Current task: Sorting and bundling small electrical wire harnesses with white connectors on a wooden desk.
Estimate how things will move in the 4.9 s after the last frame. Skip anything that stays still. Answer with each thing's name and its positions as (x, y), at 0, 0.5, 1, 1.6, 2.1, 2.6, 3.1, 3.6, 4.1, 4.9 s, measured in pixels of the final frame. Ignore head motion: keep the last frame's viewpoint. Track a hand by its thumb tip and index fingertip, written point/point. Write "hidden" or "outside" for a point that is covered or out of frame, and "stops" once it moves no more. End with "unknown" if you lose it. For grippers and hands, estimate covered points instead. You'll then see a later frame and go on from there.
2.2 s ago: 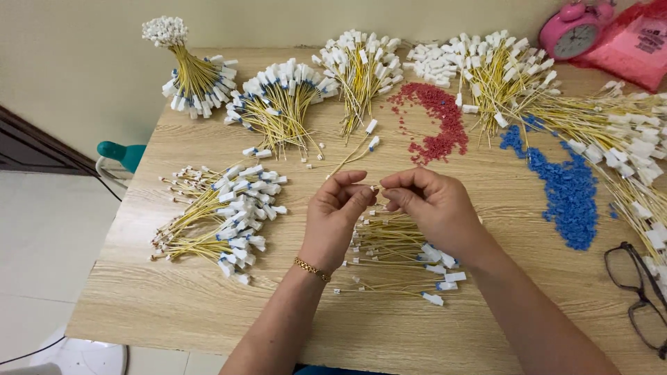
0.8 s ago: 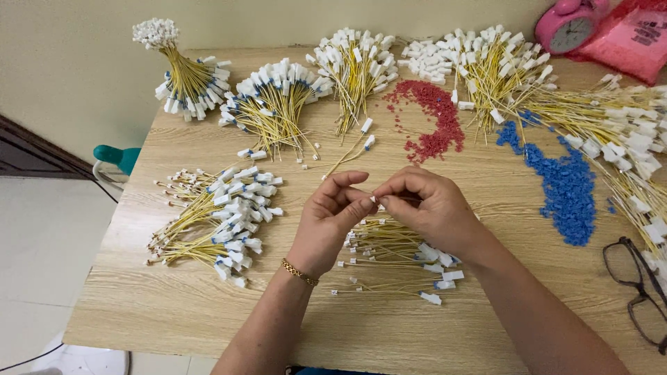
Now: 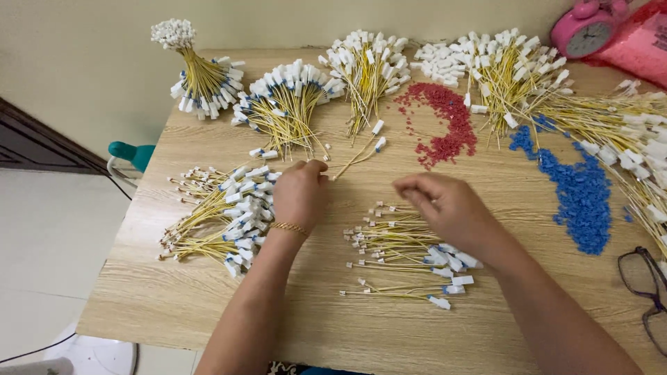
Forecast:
yellow wire with white connectors: (360, 153) (355, 148) (377, 162) (403, 183) (404, 191) (411, 195) (413, 197) (415, 203) hidden hidden
left hand: (322, 174)/(322, 166) (332, 164)/(326, 165) (340, 169)/(341, 163) (369, 185)/(373, 177) (374, 188)/(378, 181) (378, 191)/(372, 175) (382, 197)/(378, 177) (382, 203)/(379, 179) (317, 171)/(321, 163) (323, 171)/(321, 172)
right hand: (407, 198)/(395, 190) (472, 167)/(464, 161) (451, 168)/(456, 165) (439, 167)/(433, 161) (401, 190)/(393, 183) (394, 192)/(394, 184) (394, 197)/(394, 193) (400, 204)/(393, 199) (400, 198)/(393, 194) (464, 166)/(459, 163)

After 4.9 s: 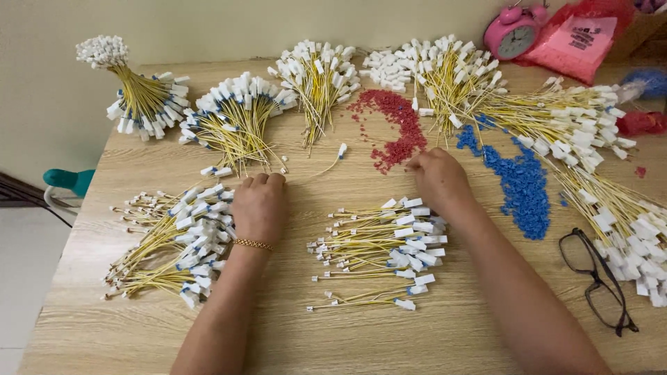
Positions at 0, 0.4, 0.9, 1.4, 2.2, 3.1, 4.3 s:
yellow wire with white connectors: (322, 172) (320, 171) (323, 166) (364, 192) (369, 198) (370, 204) (371, 205)
left hand: (280, 185)/(277, 186) (298, 189)/(295, 183) (286, 188)/(287, 180) (330, 200)/(333, 192) (333, 202)/(329, 188) (337, 204)/(333, 188) (339, 206)/(339, 187)
right hand: (416, 170)/(411, 166) (411, 166)/(418, 164) (411, 163)/(417, 162) (362, 191)/(357, 185) (353, 199)/(354, 194) (352, 206)/(348, 198) (350, 206)/(346, 201)

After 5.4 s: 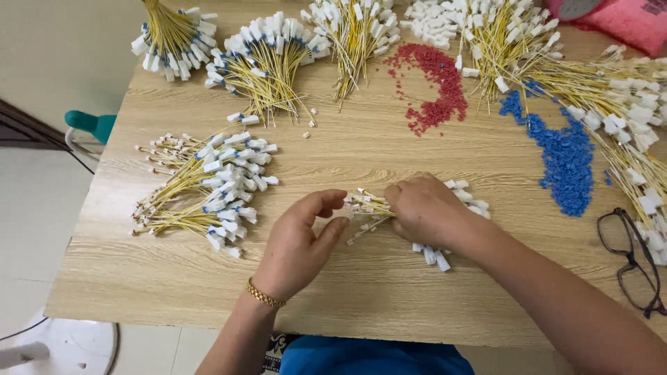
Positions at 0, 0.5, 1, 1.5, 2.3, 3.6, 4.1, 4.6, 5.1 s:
large bunch of yellow wire harnesses: (415, 211) (413, 167) (401, 182) (400, 196) (392, 207) (376, 172) (363, 171) (365, 175) (328, 163)
left hand: (342, 223)/(341, 198) (415, 235)/(363, 139) (420, 237)/(390, 134) (414, 207)/(420, 177) (411, 191)/(415, 175) (363, 108)/(362, 125) (367, 106)/(365, 124) (367, 126)/(370, 122) (293, 99)/(313, 122)
right hand: (399, 214)/(400, 206) (395, 168)/(398, 152) (379, 183)/(384, 152) (379, 194)/(385, 158) (375, 217)/(368, 158) (396, 141)/(409, 95) (357, 191)/(347, 195) (349, 186)/(343, 196) (397, 105)/(347, 140)

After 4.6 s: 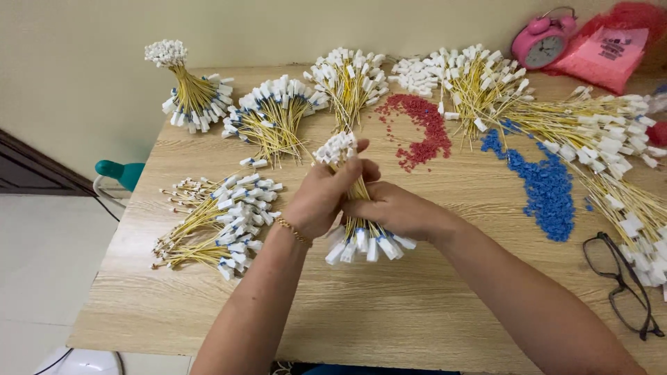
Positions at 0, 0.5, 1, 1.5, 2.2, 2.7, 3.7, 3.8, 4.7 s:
large bunch of yellow wire harnesses: (354, 197) (325, 187) (294, 209) (124, 347) (183, 314) (197, 317) (268, 316) (271, 315) (330, 215)
small bunch of yellow wire harnesses: (207, 252) (207, 252) (207, 252) (207, 252) (260, 226) (264, 234) (392, 185) (401, 179) (392, 200)
left hand: (355, 156)/(361, 153) (296, 135)/(312, 154) (232, 160)/(262, 176) (45, 322)/(76, 331) (125, 278)/(150, 290) (145, 279)/(169, 291) (224, 261)/(249, 280) (227, 260)/(251, 281) (376, 181)/(376, 183)
right hand: (345, 209)/(341, 219) (381, 138)/(342, 168) (381, 143)/(350, 149) (176, 263)/(177, 222) (255, 232)/(265, 223) (263, 234)/(270, 241) (387, 185)/(376, 183) (395, 181)/(383, 176) (382, 202)/(380, 194)

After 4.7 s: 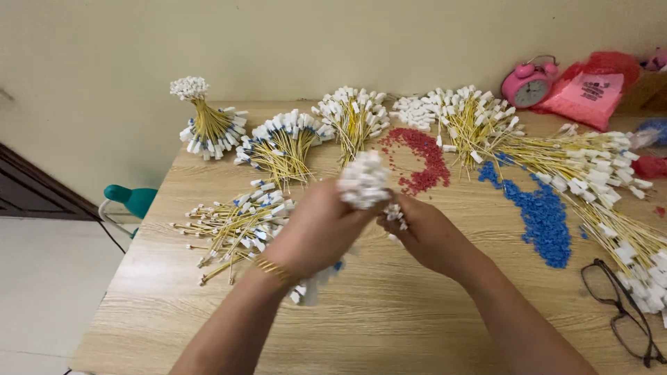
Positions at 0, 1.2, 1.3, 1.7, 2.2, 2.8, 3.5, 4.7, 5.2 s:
large bunch of yellow wire harnesses: (339, 229) (367, 239) (363, 231) (191, 219) (132, 318) (141, 333) (150, 333) (150, 336) (146, 338)
small bunch of yellow wire harnesses: (394, 219) (394, 204) (384, 206) hidden hidden hidden hidden hidden hidden
small bunch of yellow wire harnesses: (240, 226) (240, 226) (240, 226) (240, 226) (240, 226) (240, 226) (249, 216) (255, 176) (254, 203)
yellow wire with white connectors: (321, 249) (321, 249) (321, 249) (321, 249) (337, 220) (249, 252) hidden hidden hidden
left hand: (381, 199)/(380, 201) (389, 230)/(388, 216) (381, 223)/(382, 207) (176, 189)/(197, 187) (74, 293)/(98, 286) (98, 305)/(119, 296) (115, 302)/(132, 295) (123, 301)/(140, 296) (117, 306)/(134, 299)
right hand: (384, 221)/(382, 213) (385, 191)/(364, 165) (379, 192)/(359, 164) (334, 222)/(335, 211) (349, 227)/(357, 227) (254, 265)/(276, 244) (243, 231)/(238, 196) (246, 169)/(261, 185) (242, 216)/(256, 201)

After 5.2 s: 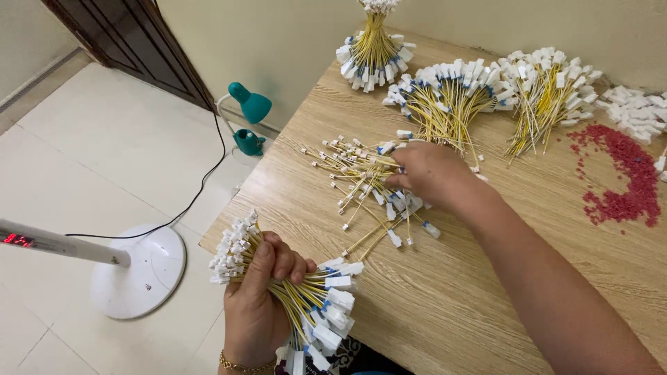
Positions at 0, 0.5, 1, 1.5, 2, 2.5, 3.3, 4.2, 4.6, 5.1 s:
large bunch of yellow wire harnesses: (283, 288) (289, 286) (284, 288) (280, 288) (279, 291) (287, 294) (325, 312) (490, 329) (575, 283) (560, 298)
small bunch of yellow wire harnesses: (396, 172) (396, 183) (400, 159) (375, 183) (377, 176) (426, 130) (552, 169) (585, 260) (591, 252) (588, 262)
left hand: (264, 243)/(278, 241) (266, 243)/(284, 241) (265, 245)/(279, 242) (261, 245)/(276, 243) (259, 247)/(273, 245) (266, 247)/(282, 248) (305, 263)/(322, 260) (515, 286)/(516, 294) (637, 290)/(623, 274) (604, 290)/(603, 262)
right hand: (383, 183)/(401, 171) (394, 183)/(404, 191) (397, 168)/(409, 183) (367, 205)/(360, 185) (370, 190)/(368, 183) (418, 114)/(401, 115) (567, 143)/(537, 146) (592, 232)/(573, 229) (566, 271)/(557, 252) (590, 235)/(557, 238)

